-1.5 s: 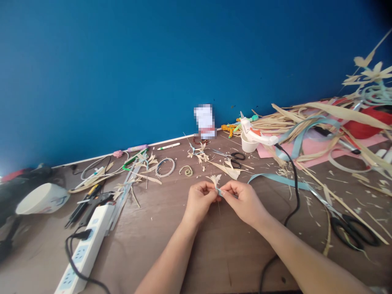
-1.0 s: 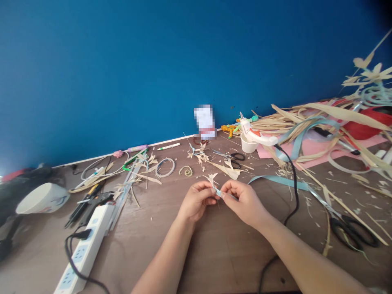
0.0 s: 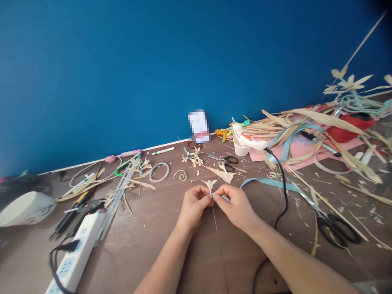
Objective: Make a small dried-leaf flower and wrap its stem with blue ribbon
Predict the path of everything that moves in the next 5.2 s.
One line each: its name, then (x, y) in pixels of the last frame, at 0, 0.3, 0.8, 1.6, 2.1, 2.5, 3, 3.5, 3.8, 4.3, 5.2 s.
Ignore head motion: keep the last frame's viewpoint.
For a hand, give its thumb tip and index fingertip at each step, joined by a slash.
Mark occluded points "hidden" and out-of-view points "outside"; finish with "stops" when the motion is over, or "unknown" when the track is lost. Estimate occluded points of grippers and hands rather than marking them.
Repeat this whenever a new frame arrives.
small dried-leaf flower on wire stem: (210, 189) (209, 186) (208, 186) (207, 186) (210, 187) (210, 187) (209, 187) (209, 187) (207, 185) stops
light blue ribbon strip: (252, 179) (250, 179) (249, 179) (250, 181) (249, 180) (250, 180) (250, 180) (251, 182) (251, 186) (250, 192) (235, 227)
left hand: (214, 195)/(210, 195) (215, 193)/(210, 193) (213, 192)/(211, 193) (212, 190)/(208, 192) (214, 192)/(211, 193) (215, 192)/(213, 193) (214, 191)/(210, 195) (214, 192)/(212, 195) (211, 189)/(210, 193) stops
right hand: (215, 195)/(214, 202) (214, 199)/(215, 199) (214, 198)/(213, 196) (215, 199)/(213, 196) (216, 197)/(216, 200) (217, 195)/(216, 199) (215, 196)/(215, 200) (215, 195)/(213, 199) (213, 195)/(209, 198) (212, 203)/(216, 208) (217, 195)/(219, 197)

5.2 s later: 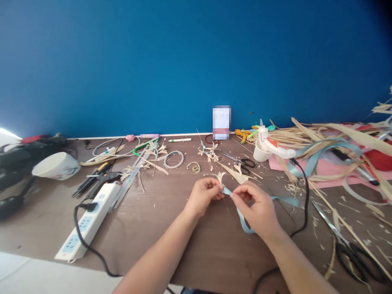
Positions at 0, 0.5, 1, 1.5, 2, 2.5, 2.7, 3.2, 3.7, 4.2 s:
light blue ribbon strip: (247, 229) (241, 226) (242, 220) (266, 197) (246, 223) (246, 221) (245, 221) (244, 220) (243, 223) (248, 229)
left hand: (226, 186)/(221, 188) (225, 184)/(223, 187) (227, 188)/(228, 187) (226, 186)/(225, 190) (230, 193)/(227, 195) (230, 192)/(228, 195) (229, 192)/(228, 195) (230, 192)/(228, 194) (230, 191)/(227, 193) (230, 193)/(231, 194)
right hand: (233, 194)/(235, 196) (227, 196)/(228, 203) (226, 194)/(229, 201) (226, 196)/(229, 204) (229, 191)/(226, 191) (229, 192)/(233, 199) stops

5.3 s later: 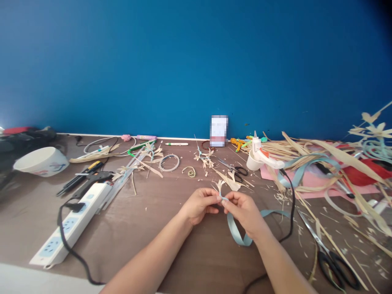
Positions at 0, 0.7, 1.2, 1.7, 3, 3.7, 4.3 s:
light blue ribbon strip: (241, 241) (239, 235) (239, 234) (238, 235) (239, 238) (237, 234) (237, 234)

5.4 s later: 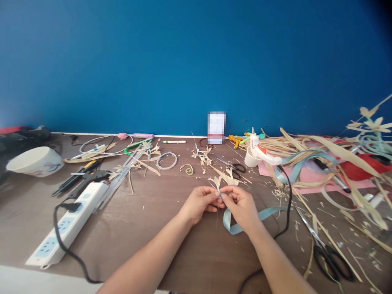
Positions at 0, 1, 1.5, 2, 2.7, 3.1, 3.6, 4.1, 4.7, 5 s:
small dried-leaf flower on wire stem: (218, 186) (217, 189) (214, 187) (211, 185) (208, 180) (209, 180) (209, 180) (211, 181) stops
light blue ribbon strip: (232, 229) (230, 226) (234, 224) (231, 213) (230, 188) (230, 186) (226, 187) (226, 187) (233, 190) (237, 190)
left hand: (223, 192)/(221, 197) (218, 198)/(218, 202) (217, 196)/(217, 199) (216, 190)/(213, 195) (214, 185)/(213, 189) (215, 187)/(214, 190) (214, 187)/(214, 190) (217, 185)/(217, 191) (220, 188)/(220, 196) (219, 187)/(217, 195)
right hand: (221, 194)/(219, 194) (222, 197)/(220, 194) (225, 192)/(226, 189) (230, 190)/(229, 188) (218, 199)/(217, 204) (218, 198)/(219, 204) (218, 198)/(218, 202) (218, 198)/(219, 203) (222, 192)/(222, 195) (220, 193)/(224, 197)

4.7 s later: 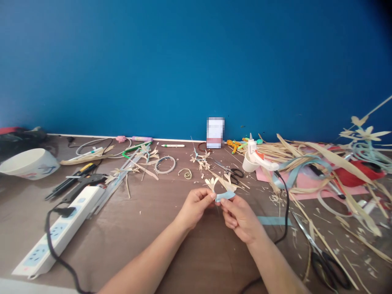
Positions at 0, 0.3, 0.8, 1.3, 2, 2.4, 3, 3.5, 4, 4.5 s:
small dried-leaf flower on wire stem: (213, 187) (211, 187) (206, 184) (205, 184) (205, 185) (208, 186) stops
light blue ribbon strip: (231, 195) (235, 195) (237, 214) (234, 213) (235, 214) (233, 212) (234, 213) (234, 213) (232, 197) (236, 196)
white hot glue gun: (258, 158) (258, 158) (256, 159) (253, 153) (283, 160) (264, 207) (255, 217) stops
left hand: (218, 193)/(218, 202) (217, 192)/(215, 201) (213, 189)/(211, 196) (212, 188)/(211, 195) (212, 189)/(212, 196) (213, 189)/(213, 196) (215, 191)/(216, 198) stops
right hand: (220, 198)/(220, 201) (219, 199)/(222, 202) (258, 174)/(257, 161) (259, 167)/(256, 149) (273, 177)/(275, 159) (262, 218)/(249, 212) (252, 224)/(240, 224) (251, 222)/(239, 222) (252, 227)/(239, 222) (252, 227)/(239, 219)

